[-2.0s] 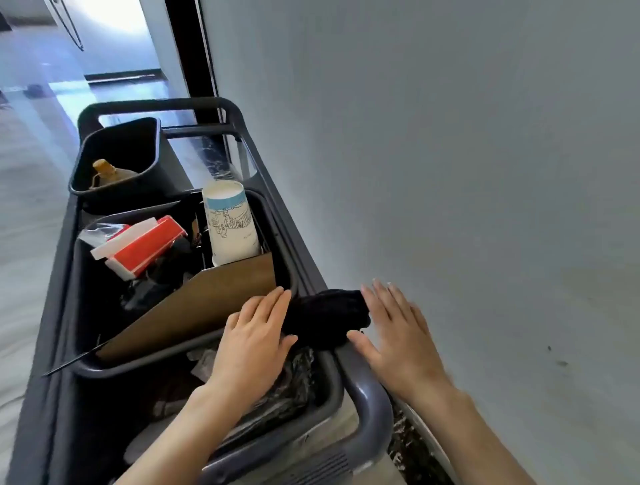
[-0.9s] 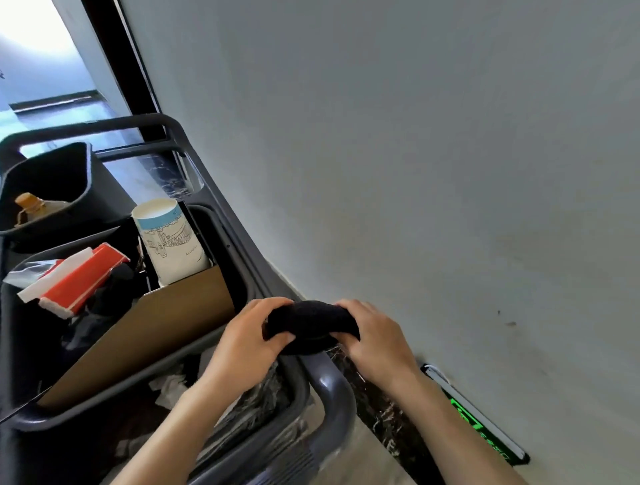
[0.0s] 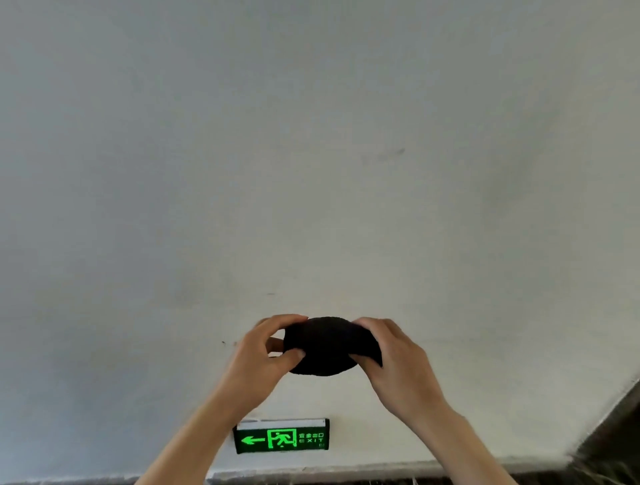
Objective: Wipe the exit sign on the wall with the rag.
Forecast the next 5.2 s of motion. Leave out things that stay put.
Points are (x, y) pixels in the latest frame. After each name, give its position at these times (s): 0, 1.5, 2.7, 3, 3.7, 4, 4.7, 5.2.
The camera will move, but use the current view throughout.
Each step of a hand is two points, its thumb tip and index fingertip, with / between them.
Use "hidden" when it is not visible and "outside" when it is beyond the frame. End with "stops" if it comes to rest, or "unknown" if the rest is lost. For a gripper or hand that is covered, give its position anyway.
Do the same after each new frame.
black cloth rag: (328, 346) (282, 345) (294, 415) (299, 423) (253, 426) (240, 434) (259, 428) (297, 425)
left hand: (297, 353)/(307, 322) (270, 352)/(272, 334) (277, 406)/(276, 390) (275, 387)/(276, 372) stops
right hand: (351, 350)/(348, 326) (304, 360)/(292, 334) (307, 425)/(304, 412) (313, 435)/(307, 419) (263, 431)/(256, 417) (249, 437)/(242, 422) (274, 436)/(265, 420) (310, 432)/(301, 417)

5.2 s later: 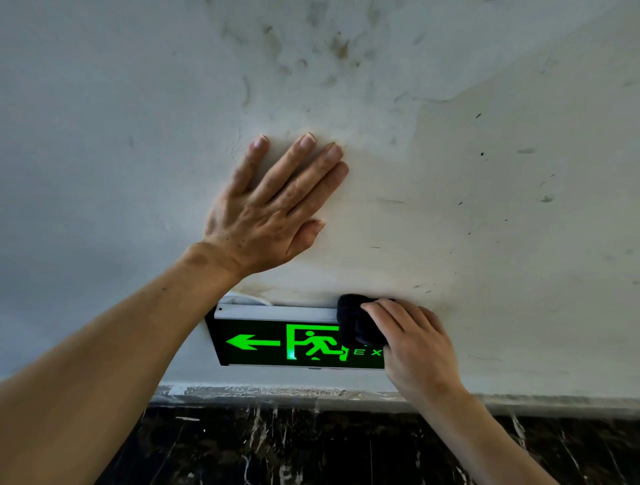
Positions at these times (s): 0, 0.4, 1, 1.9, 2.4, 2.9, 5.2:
black cloth rag: (360, 320) (376, 321) (388, 339) (427, 340) (426, 346) (417, 363) hidden
right hand: (394, 338)/(369, 304) (408, 358)/(384, 309) (419, 381)/(399, 329) (416, 335)/(448, 306) (420, 336)/(450, 318) (417, 355)/(435, 339) unknown

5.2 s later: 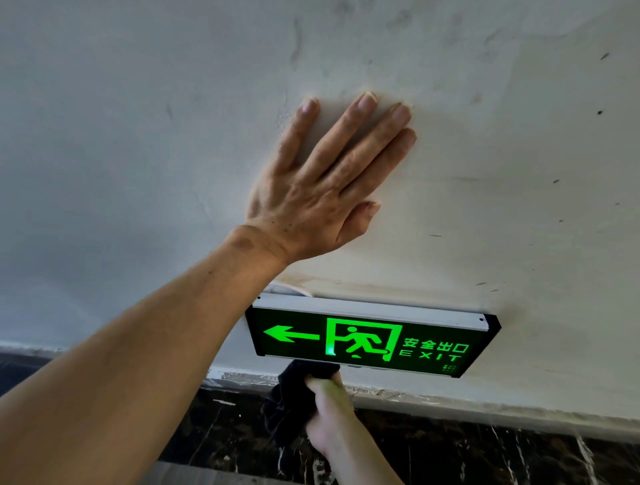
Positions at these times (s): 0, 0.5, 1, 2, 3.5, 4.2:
black cloth rag: hidden hidden (337, 405) (372, 345) (312, 369) (431, 389)

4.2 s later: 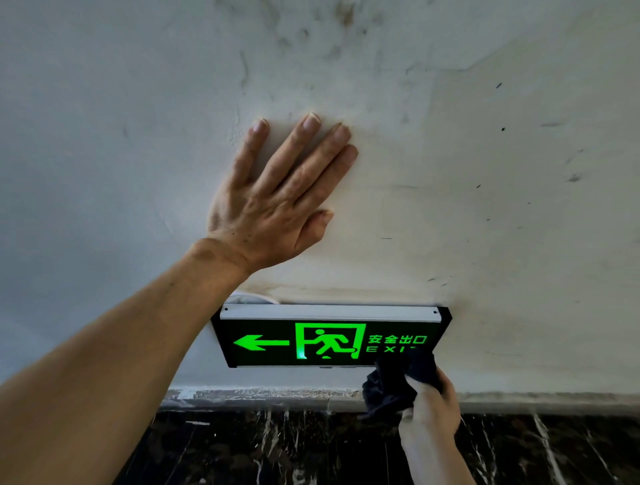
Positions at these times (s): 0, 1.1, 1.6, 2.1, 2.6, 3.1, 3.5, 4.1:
black cloth rag: (398, 383) (440, 356) (355, 384) (206, 342) (189, 304) (201, 329) (212, 359) (250, 413)
left hand: (324, 195)/(341, 132) (348, 254)/(349, 198) (355, 369)/(360, 330) (207, 323)/(199, 299) (196, 315)/(173, 289) (207, 345)/(202, 320) (215, 369)/(219, 352) (254, 422)/(254, 407)
right hand: (401, 376)/(424, 361) (429, 348)/(440, 314) (359, 348)/(340, 299) (366, 158)/(383, 76) (358, 155)/(377, 74) stops

